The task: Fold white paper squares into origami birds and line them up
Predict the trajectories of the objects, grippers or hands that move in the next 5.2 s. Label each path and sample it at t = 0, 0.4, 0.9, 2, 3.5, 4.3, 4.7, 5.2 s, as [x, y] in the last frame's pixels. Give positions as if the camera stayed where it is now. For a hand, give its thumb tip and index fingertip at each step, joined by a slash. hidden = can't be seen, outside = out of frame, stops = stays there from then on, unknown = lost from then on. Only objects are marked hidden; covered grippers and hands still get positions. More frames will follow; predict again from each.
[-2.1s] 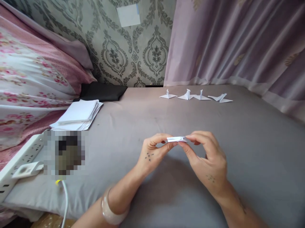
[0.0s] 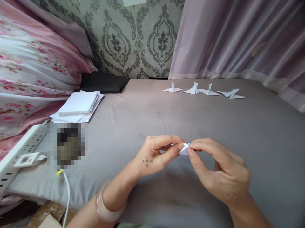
partly folded white origami paper: [184, 149] [183, 151] [181, 147] [178, 155] [173, 136] [176, 132] [175, 135] [175, 124]
left hand: [183, 148]/[186, 150] [183, 148]/[186, 150] [187, 156]/[187, 149] [182, 142]/[179, 146] [180, 136]/[181, 139] [178, 138]/[174, 148] [177, 132]/[169, 147] [175, 130]/[173, 144]
right hand: [191, 153]/[190, 151] [190, 152]/[188, 153] [191, 153]/[190, 147] [181, 149]/[181, 150] [178, 142]/[181, 151] [179, 139]/[179, 146] [176, 141]/[177, 148] [174, 130]/[173, 138]

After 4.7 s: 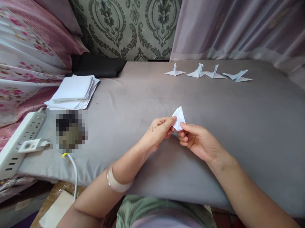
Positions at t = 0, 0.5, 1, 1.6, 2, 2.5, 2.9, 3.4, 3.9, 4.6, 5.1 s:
partly folded white origami paper: [179, 119] [178, 107] [180, 101] [172, 110] [170, 111] [174, 112] [176, 115] [178, 118] [180, 118] [175, 119] [175, 121]
left hand: [181, 116]/[172, 131] [179, 113]/[176, 128] [176, 115]/[170, 127] [170, 109]/[171, 114] [173, 110]/[173, 113] [178, 116]/[177, 117] [181, 120]/[172, 100] [176, 118]/[175, 108] [179, 120]/[176, 111] [177, 117]/[178, 116] [177, 116]/[178, 118]
right hand: [179, 124]/[180, 131] [177, 113]/[176, 122] [177, 102]/[176, 109] [171, 115]/[168, 119] [172, 115]/[169, 119] [182, 112]/[184, 110] [182, 111]/[184, 111] [183, 112]/[183, 110] [184, 111]/[184, 112] [182, 112]/[182, 112] [184, 111]/[182, 113]

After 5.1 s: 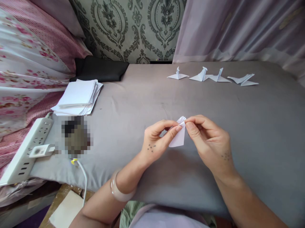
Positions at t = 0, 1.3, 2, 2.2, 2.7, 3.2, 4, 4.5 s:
partly folded white origami paper: [178, 134] [178, 135] [178, 138] [177, 139] [179, 135] [174, 137] [181, 131] [173, 125]
left hand: [181, 128]/[181, 130] [181, 129]/[180, 128] [183, 131]/[183, 130] [184, 133]/[184, 132] [183, 136]/[184, 136] [181, 126]/[178, 130] [181, 130]/[179, 128] [174, 121]/[172, 124]
right hand: [188, 125]/[185, 127] [185, 127]/[185, 127] [190, 129]/[183, 126] [189, 130]/[182, 128] [189, 132]/[185, 136] [190, 124]/[187, 126] [187, 129]/[187, 121] [179, 124]/[175, 126]

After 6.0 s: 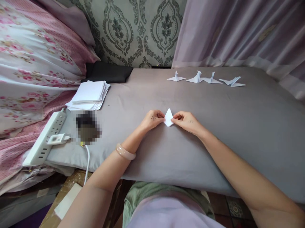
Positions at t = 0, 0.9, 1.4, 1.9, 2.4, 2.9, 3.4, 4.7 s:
left hand: [165, 119]/[164, 118] [165, 120]/[165, 119] [163, 117]/[165, 118] [164, 118]/[164, 119] [163, 119]/[164, 120] [164, 118]/[164, 121] [164, 121]/[162, 125] [162, 120]/[169, 119]
right hand: [171, 119]/[172, 119] [173, 122]/[171, 118] [174, 117]/[172, 118] [175, 118]/[172, 118] [174, 119]/[173, 119] [175, 119]/[172, 120] [180, 122]/[173, 122] [177, 117]/[174, 116]

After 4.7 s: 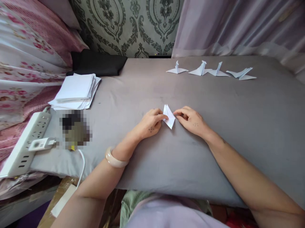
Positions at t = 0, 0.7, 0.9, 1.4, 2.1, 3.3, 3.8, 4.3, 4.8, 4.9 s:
left hand: [161, 120]/[168, 119] [165, 108]/[167, 112] [167, 113]/[167, 114] [160, 119]/[166, 118] [163, 121]/[167, 119] [163, 119]/[166, 120] [164, 117]/[165, 119] [164, 117]/[163, 119] [164, 117]/[163, 119] [164, 117]/[164, 116]
right hand: [178, 118]/[174, 116] [178, 114]/[176, 115] [176, 115]/[176, 121] [173, 119]/[177, 125] [177, 124]/[172, 121] [177, 123]/[176, 121] [176, 120]/[175, 123] [175, 118]/[176, 122] stops

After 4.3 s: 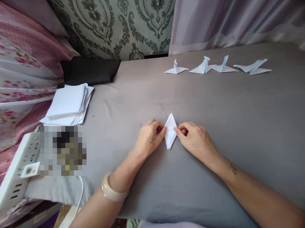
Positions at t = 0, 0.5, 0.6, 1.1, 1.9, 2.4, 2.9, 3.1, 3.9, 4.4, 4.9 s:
left hand: [164, 128]/[164, 131] [164, 129]/[163, 130] [164, 129]/[164, 127] [162, 136]/[167, 135] [158, 129]/[164, 127] [166, 131]/[165, 126] [162, 143]/[160, 139] [167, 144]/[166, 140] [166, 136]/[158, 115] [170, 138]/[171, 131] [172, 137]/[162, 122]
right hand: [177, 129]/[178, 133] [177, 128]/[179, 132] [176, 128]/[179, 132] [182, 137]/[170, 133] [184, 130]/[178, 129] [181, 130]/[178, 129] [193, 142]/[197, 145] [190, 142]/[190, 142] [187, 131]/[182, 127] [170, 146]/[175, 126] [182, 135]/[178, 131]

